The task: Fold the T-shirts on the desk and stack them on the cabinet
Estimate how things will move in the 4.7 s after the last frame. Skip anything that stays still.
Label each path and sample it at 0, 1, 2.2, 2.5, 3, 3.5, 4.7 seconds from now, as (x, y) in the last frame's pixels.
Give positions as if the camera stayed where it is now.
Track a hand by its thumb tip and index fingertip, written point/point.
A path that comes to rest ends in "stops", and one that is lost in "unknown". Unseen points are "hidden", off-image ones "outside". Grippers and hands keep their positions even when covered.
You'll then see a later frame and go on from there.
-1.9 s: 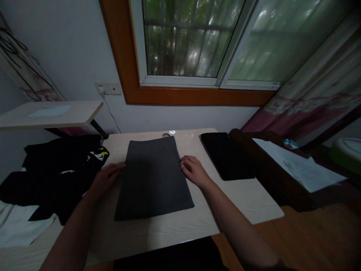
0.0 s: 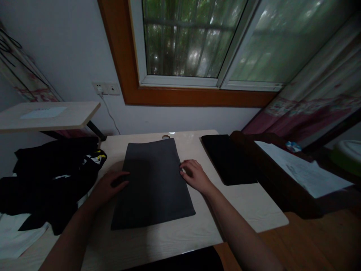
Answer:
left hand: (127, 182)/(128, 174) (126, 177)/(130, 175) (137, 159)/(136, 151) (132, 167)/(131, 157) (129, 180)/(131, 168) (147, 199)/(149, 183) (128, 193)/(132, 183)
right hand: (182, 173)/(180, 169) (182, 172)/(179, 170) (167, 155)/(170, 145) (171, 159)/(173, 149) (180, 170)/(179, 158) (162, 192)/(163, 175) (183, 181)/(179, 173)

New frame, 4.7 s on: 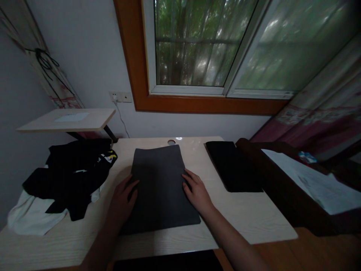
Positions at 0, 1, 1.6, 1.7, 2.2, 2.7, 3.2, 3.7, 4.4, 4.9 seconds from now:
folded gray T-shirt: (160, 187) (160, 187) (160, 187) (159, 187) (160, 186) (159, 187) (160, 182) (158, 141) (161, 177) (161, 177)
left hand: (135, 190)/(138, 181) (133, 189)/(134, 180) (135, 178)/(132, 167) (136, 175)/(134, 164) (142, 177)/(139, 162) (140, 177)/(139, 163) (140, 173)/(137, 160) (137, 144)/(124, 126) (134, 186)/(131, 168) (140, 168)/(133, 159)
right hand: (185, 183)/(182, 175) (187, 181)/(184, 173) (185, 174)/(185, 163) (184, 172)/(184, 161) (181, 176)/(178, 168) (182, 174)/(180, 170) (185, 169)/(183, 164) (186, 142)/(187, 133) (188, 176)/(188, 167) (182, 163)/(184, 156)

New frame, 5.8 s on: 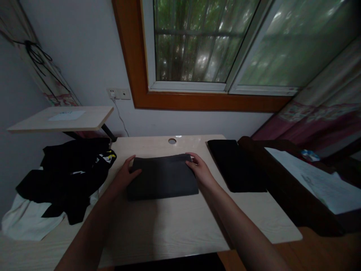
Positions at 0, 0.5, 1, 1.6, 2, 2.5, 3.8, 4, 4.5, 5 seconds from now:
left hand: (141, 169)/(135, 157) (142, 162)/(139, 154) (140, 161)/(137, 155) (139, 160)/(135, 152) (138, 160)/(135, 152) (155, 170)/(160, 161) (141, 166)/(143, 160) (137, 167)/(140, 160) (130, 165)/(133, 158) (131, 168)/(135, 158)
right hand: (186, 163)/(186, 155) (183, 157)/(183, 155) (183, 158)/(182, 155) (184, 156)/(185, 155) (184, 155)/(186, 151) (170, 166)/(166, 156) (182, 165)/(183, 155) (186, 164)/(186, 155) (192, 159)/(190, 154) (192, 159)/(189, 155)

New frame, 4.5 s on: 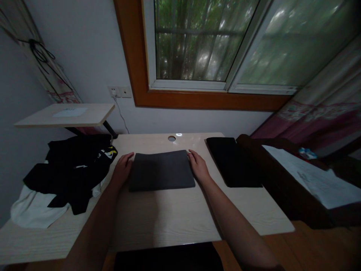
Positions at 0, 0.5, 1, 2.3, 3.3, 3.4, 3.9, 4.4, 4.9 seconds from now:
left hand: (131, 160)/(134, 153) (132, 163)/(135, 154) (129, 165)/(133, 158) (136, 192)/(145, 180) (154, 167)/(153, 157) (154, 167)/(153, 156) (149, 165)/(147, 156) (137, 163)/(139, 157) (128, 163)/(131, 160)
right hand: (191, 155)/(188, 150) (190, 155)/(188, 152) (190, 157)/(187, 153) (192, 188)/(183, 181) (158, 167)/(160, 156) (159, 168)/(161, 156) (176, 163)/(178, 152) unknown

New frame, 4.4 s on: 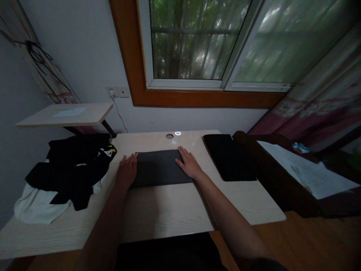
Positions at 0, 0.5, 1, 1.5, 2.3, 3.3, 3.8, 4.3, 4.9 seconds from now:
folded gray T-shirt: (160, 168) (160, 168) (159, 167) (160, 167) (170, 173) (167, 178) stops
left hand: (136, 161)/(138, 154) (127, 160)/(130, 157) (135, 160)/(134, 156) (133, 160)/(133, 156) (133, 160)/(132, 156) (145, 167)/(149, 160) stops

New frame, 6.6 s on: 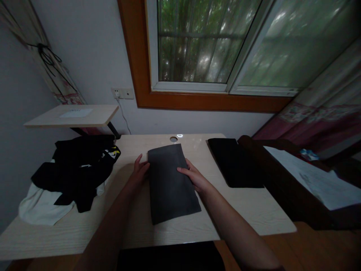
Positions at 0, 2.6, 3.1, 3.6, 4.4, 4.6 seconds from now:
folded gray T-shirt: (171, 182) (235, 158) (237, 158) (236, 158) (223, 156) (224, 155)
folded black T-shirt: (233, 163) (240, 184) (245, 185) (245, 185) (227, 181) (228, 181)
left hand: (148, 163)/(142, 155) (154, 169)/(157, 163) stops
right hand: (179, 169)/(178, 161) (244, 163)/(244, 152) (247, 160)/(246, 153) (245, 160)/(245, 155) (229, 153)/(236, 142) (231, 150)/(238, 140)

